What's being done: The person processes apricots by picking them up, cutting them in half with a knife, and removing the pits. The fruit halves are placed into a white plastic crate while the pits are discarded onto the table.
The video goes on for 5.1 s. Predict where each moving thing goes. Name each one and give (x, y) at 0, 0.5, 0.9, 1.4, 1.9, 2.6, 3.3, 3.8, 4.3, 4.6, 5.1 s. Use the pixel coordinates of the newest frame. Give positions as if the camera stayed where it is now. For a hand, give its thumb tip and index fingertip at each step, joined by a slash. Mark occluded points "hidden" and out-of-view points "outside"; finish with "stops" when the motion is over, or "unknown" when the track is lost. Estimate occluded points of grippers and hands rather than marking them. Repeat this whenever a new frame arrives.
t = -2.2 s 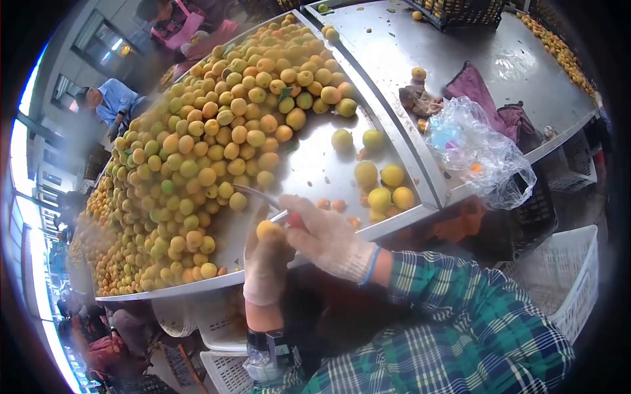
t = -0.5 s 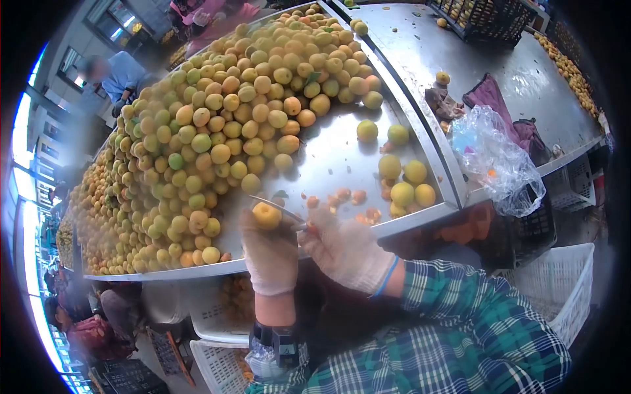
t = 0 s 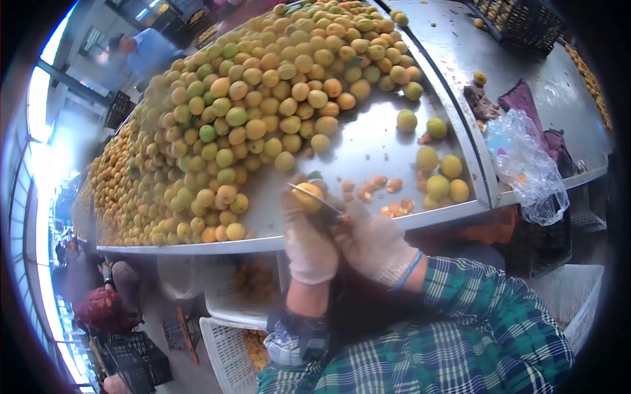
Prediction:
curved knife with red handle and pitting scoop: (335, 210) (321, 218) (323, 215) (328, 206) (331, 208) (352, 209) (364, 184) (364, 189) (356, 186) (352, 181) (430, 151)
orange-yellow apricot: (307, 197) (283, 199) (292, 199) (307, 197) (323, 199) (349, 205) (342, 207) (336, 215) (329, 220) (326, 216) (355, 223)
left hand: (279, 195)/(305, 178) (272, 197)/(300, 191) (269, 194)/(287, 180) (299, 190)/(302, 176) (315, 190)/(328, 185) (342, 205)/(343, 192) (326, 194)/(339, 199) (312, 199)/(332, 196) (306, 202)/(332, 191) (302, 199)/(330, 189) (364, 220)/(359, 192)
right hand: (336, 227)/(348, 213) (321, 231)/(335, 218) (324, 229)/(338, 218) (327, 226)/(341, 213) (342, 223)/(352, 204) (350, 230)/(348, 219) (346, 210)/(361, 205) (343, 216)/(350, 214) (334, 217)/(332, 212) (333, 205)/(334, 209) (431, 116)/(418, 134)

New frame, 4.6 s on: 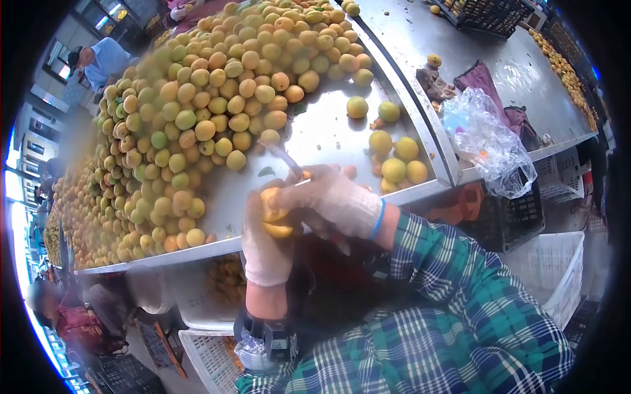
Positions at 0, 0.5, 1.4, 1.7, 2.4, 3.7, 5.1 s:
curved knife with red handle and pitting scoop: (298, 171) (377, 131) (344, 166) (337, 167) (299, 193) (351, 156) (302, 173)
orange-yellow apricot: (276, 211) (308, 215) (319, 221) (311, 217) (291, 220) hidden hidden
yellow-green apricot: (236, 160) (236, 160) (236, 160) (236, 160) (236, 160) (236, 160) (279, 188)
left hand: (249, 196)/(278, 182) (317, 210)/(308, 182) (294, 201)/(318, 191) (274, 198)/(311, 189) (255, 192)/(300, 190) (196, 308)/(193, 307) (258, 180)/(288, 175)
right hand: (280, 198)/(283, 202) (374, 95)/(362, 115) (362, 105)/(359, 126) (363, 110)/(358, 133) (296, 208)/(299, 199) (339, 136)/(335, 129) (314, 198)/(308, 153)

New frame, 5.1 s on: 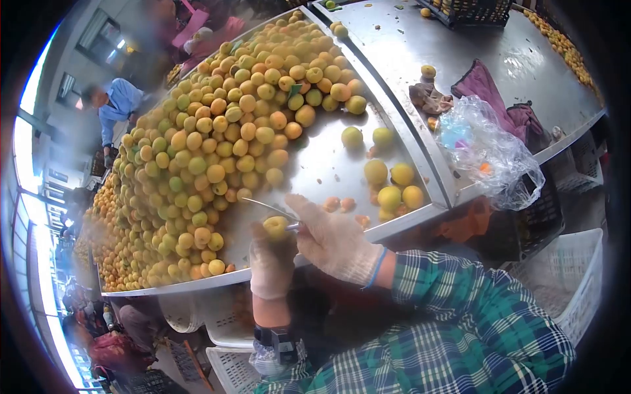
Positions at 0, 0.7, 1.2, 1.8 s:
curved knife with red handle and pitting scoop: (291, 217) (285, 235) (284, 249) (284, 250)
yellow-green apricot: (276, 229) (274, 248) (260, 258) (254, 246)
left hand: (255, 226)/(286, 214) (254, 238)/(282, 234) (245, 240)/(264, 238) (224, 238)/(263, 230)
right hand: (303, 238)/(295, 198) (298, 251)/(290, 215) (283, 270)/(282, 250) (288, 261)/(291, 223)

